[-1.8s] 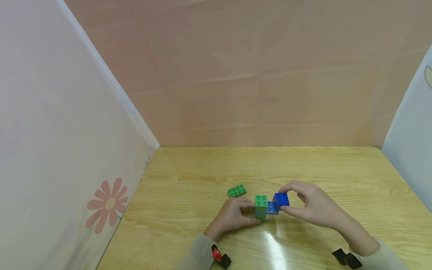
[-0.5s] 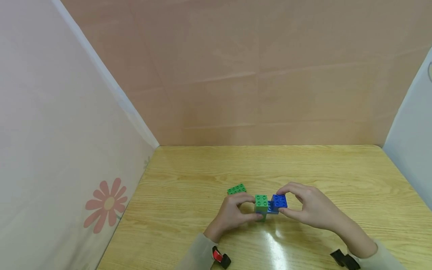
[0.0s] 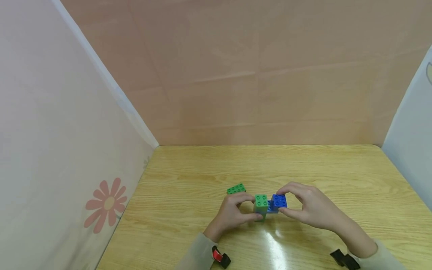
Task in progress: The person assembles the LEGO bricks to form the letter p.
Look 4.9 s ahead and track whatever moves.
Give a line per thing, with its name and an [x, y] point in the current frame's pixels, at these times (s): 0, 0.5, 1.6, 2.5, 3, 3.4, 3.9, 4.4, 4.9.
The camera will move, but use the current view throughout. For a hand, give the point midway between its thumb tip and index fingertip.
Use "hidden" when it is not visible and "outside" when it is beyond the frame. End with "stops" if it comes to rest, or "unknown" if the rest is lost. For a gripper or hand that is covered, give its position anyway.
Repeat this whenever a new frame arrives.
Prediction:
flat green 2x4 LEGO brick: [236, 189] [236, 189] [236, 189] [236, 189] [236, 189] [236, 189] [236, 190] [238, 188] [245, 180]
right hand: [284, 206] [284, 207] [283, 206] [276, 183] [255, 186] [246, 190] [241, 193] [244, 192] [251, 183]

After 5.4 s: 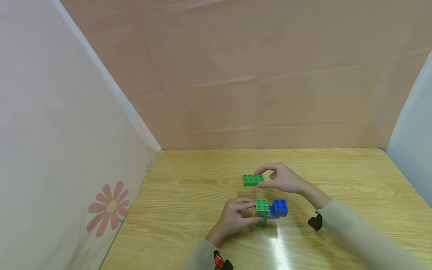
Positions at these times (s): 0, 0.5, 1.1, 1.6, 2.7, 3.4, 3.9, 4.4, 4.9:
flat green 2x4 LEGO brick: [253, 179] [260, 185] [268, 197] [269, 201] [268, 202] [270, 203] [268, 191] [264, 178] [263, 181]
dark blue square LEGO brick: [280, 207] [280, 207] [280, 207] [280, 207] [280, 207] [280, 207] [281, 199] [275, 189] [274, 191]
green and blue LEGO assembly: [263, 212] [263, 212] [263, 212] [263, 212] [263, 212] [263, 212] [264, 210] [262, 199] [263, 202]
left hand: [266, 216] [266, 216] [266, 216] [267, 216] [266, 215] [267, 216] [267, 213] [263, 201] [264, 203]
right hand: [261, 182] [269, 188] [279, 201] [280, 205] [266, 207] [282, 208] [284, 197] [278, 183] [277, 187]

